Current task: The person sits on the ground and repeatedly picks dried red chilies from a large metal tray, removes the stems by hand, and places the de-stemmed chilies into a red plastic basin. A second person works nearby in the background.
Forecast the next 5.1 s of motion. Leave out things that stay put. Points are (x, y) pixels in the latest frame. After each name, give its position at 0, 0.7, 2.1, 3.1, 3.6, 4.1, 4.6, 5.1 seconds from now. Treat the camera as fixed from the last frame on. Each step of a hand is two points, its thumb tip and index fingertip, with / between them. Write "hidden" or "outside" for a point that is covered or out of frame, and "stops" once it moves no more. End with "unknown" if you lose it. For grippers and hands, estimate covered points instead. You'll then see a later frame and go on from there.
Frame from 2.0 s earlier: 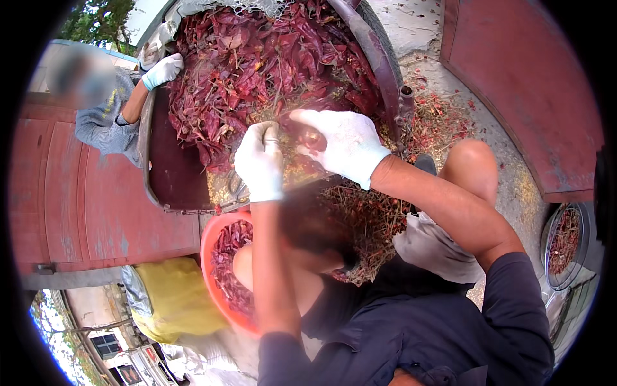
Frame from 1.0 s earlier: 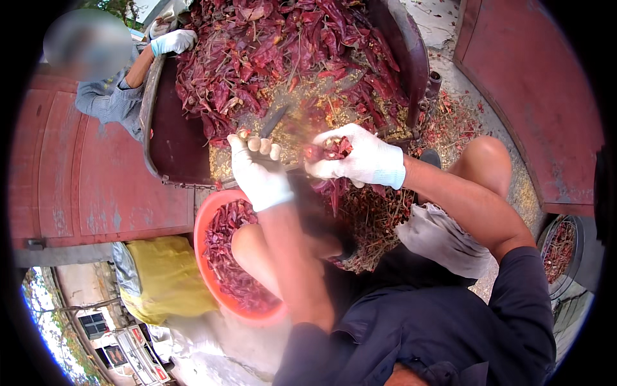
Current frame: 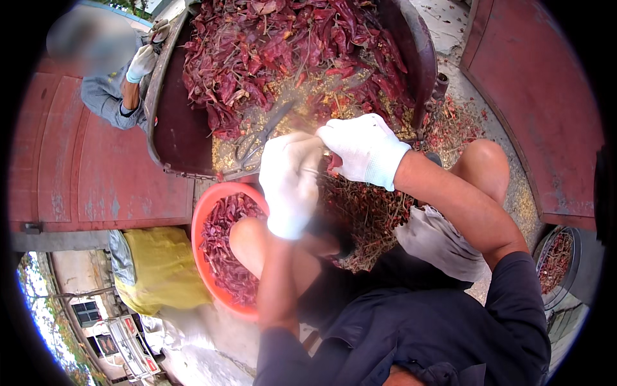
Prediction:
left hand: (316, 151)/(316, 140) (323, 158)/(324, 149) (308, 166)/(305, 161) (300, 125)/(299, 127) (327, 121)/(325, 116) (370, 127)/(371, 114) (323, 159)/(319, 142) (320, 172)/(317, 164)
right hand: (331, 162)/(332, 150) (333, 168)/(336, 158) (170, 246)/(174, 236) (335, 206)/(337, 212) (355, 139)/(346, 158) (358, 175)/(352, 181) (338, 163)/(342, 135) (331, 181)/(336, 169)

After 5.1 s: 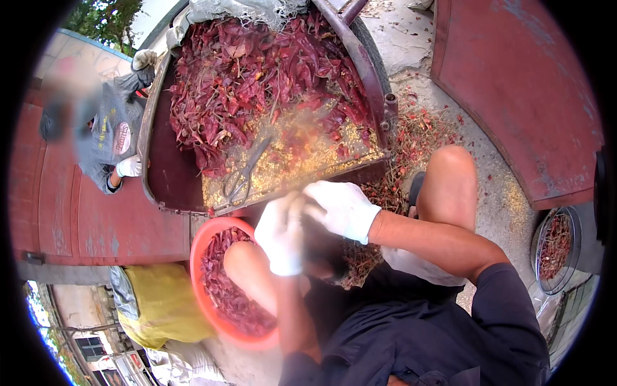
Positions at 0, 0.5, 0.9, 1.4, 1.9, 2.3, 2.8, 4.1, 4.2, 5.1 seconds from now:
bunch of dried red chilies: hidden (329, 219) (333, 187) (334, 190) (349, 180) (346, 175) (359, 175) (348, 163) (346, 161) (354, 163)
left hand: (297, 200)/(293, 193) (287, 195)/(298, 194) (294, 194)/(294, 187) (320, 188)/(314, 178) (322, 212)/(319, 208) (320, 242)/(318, 238) (332, 238)/(330, 238) (370, 231)/(365, 215) (372, 242)/(372, 227) (331, 225)/(329, 214)
right hand: (307, 207)/(312, 196) (306, 202)/(310, 205) (324, 162)/(318, 173) (328, 157)/(317, 159) (328, 143)/(322, 149) (322, 155)/(316, 169) (335, 156)/(332, 170) (328, 168)/(325, 171) (326, 166)/(323, 171) (334, 159)/(330, 167)

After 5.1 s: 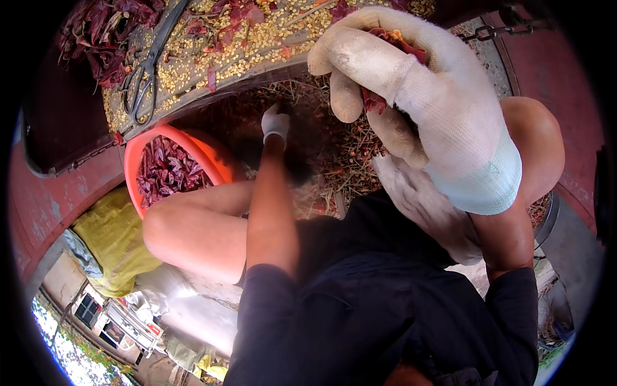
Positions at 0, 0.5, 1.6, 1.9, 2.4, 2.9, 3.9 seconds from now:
bunch of dried red chilies: (390, 53) (356, 50) (293, 113) (302, 102) hidden hidden hidden
left hand: (284, 116)/(280, 102) (283, 110)/(281, 101) (227, 113)/(213, 100) (257, 91)/(241, 60) (221, 46)/(219, 33) outside (175, 70)/(184, 42)
right hand: (328, 31)/(305, 52) (296, 43)/(284, 65) (243, 75)/(262, 112) (255, 41)/(248, 84) (264, 236)/(267, 228) (247, 211)/(258, 201) (208, 55)/(225, 78)

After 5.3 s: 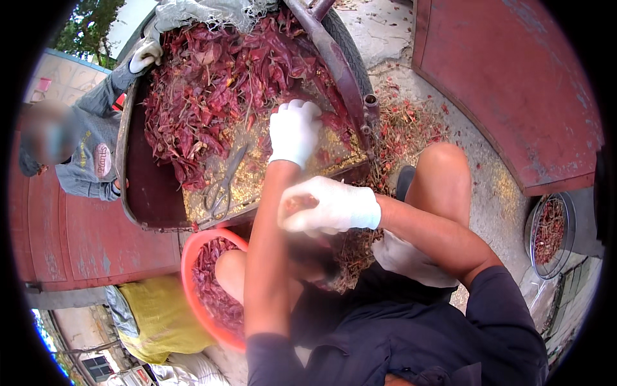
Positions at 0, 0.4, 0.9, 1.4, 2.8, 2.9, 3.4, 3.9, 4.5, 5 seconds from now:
bunch of dried red chilies: (299, 204) (295, 207) (308, 155) (318, 177) (309, 153) (309, 156) (300, 183) (295, 200) (303, 192) (317, 146)
large dried red chili: hidden hidden hidden hidden (310, 95) (310, 95) (310, 95) (310, 95) (296, 107) (284, 119)
left hand: (316, 121)/(316, 112) (315, 121)/(317, 107) (284, 165)/(280, 159) (326, 113)/(316, 113) (306, 184)/(299, 177) (284, 183)/(277, 172) (271, 181)/(275, 180) (228, 178)/(237, 178) (312, 99)/(308, 90) (279, 137)/(276, 135)
right hand: (288, 228)/(291, 225) (288, 227)/(291, 223) (291, 164)/(297, 160) (301, 192)/(291, 173) (286, 162)/(286, 149) (292, 168)/(291, 154) (287, 198)/(289, 178) (282, 217)/(277, 199) (285, 218)/(284, 205) (294, 152)/(298, 139)

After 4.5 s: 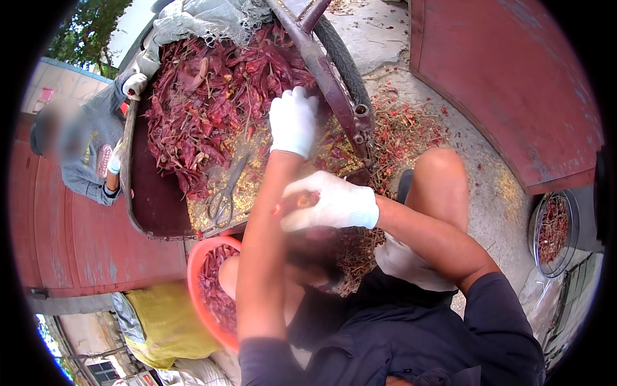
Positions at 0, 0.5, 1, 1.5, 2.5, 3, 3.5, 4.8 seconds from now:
bunch of dried red chilies: (300, 201) (313, 155) (310, 168) (295, 179) (307, 188) (308, 186) (304, 179) (304, 186)
large dried red chili: (292, 119) (280, 131) hidden hidden hidden hidden hidden hidden
left hand: (309, 108)/(305, 99) (277, 148)/(274, 146) (268, 157)/(268, 151) (274, 132)/(267, 132) (280, 190)/(274, 178) (280, 186)/(275, 184) (271, 194)/(273, 194) (236, 220)/(220, 206)
right hand: (283, 227)/(282, 213) (290, 163)/(295, 149) (295, 182)/(304, 166) (281, 197)/(287, 182) (297, 172)/(300, 171) (298, 175)/(299, 170) (287, 187)/(284, 170) (288, 171)/(294, 168)

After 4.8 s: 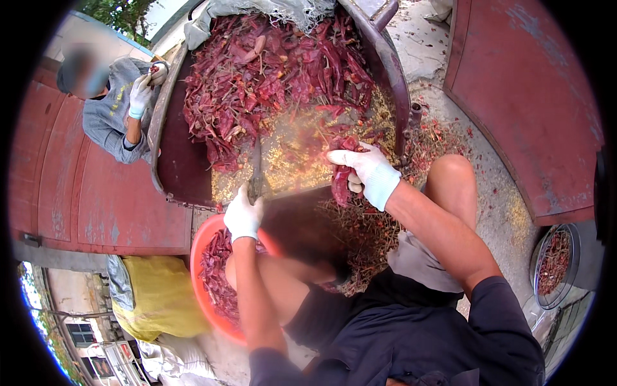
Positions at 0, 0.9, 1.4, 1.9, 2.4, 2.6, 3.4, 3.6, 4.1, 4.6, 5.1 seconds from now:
metal scissors: (256, 177) (317, 168) (319, 169) (321, 173) (270, 176) (306, 174) (319, 172) (321, 169) (266, 164) (272, 155) (272, 155)
bunch of dried red chilies: (342, 172) (343, 178) (344, 181) (341, 178) (344, 171) (338, 177) (339, 185) (340, 183) (341, 180) (338, 185) (320, 183)
left hand: (259, 200)/(245, 184) (319, 184)/(316, 158) (315, 184)/(319, 157) (318, 187)/(319, 177) (289, 182)/(278, 163) (310, 186)/(303, 162) (318, 184)/(318, 164) (322, 187)/(319, 174) (263, 179)/(255, 168) (270, 128)/(267, 123) (294, 169)/(298, 175)
right hand: (330, 155)/(335, 154) (337, 154)/(332, 160) (334, 161)/(331, 161) (333, 151)/(332, 152) (336, 147)/(335, 152) (330, 152)/(329, 158) (327, 162)/(327, 162) (328, 160)/(327, 158) (327, 153)/(331, 162) (319, 174)/(325, 154) (321, 188)/(302, 159)

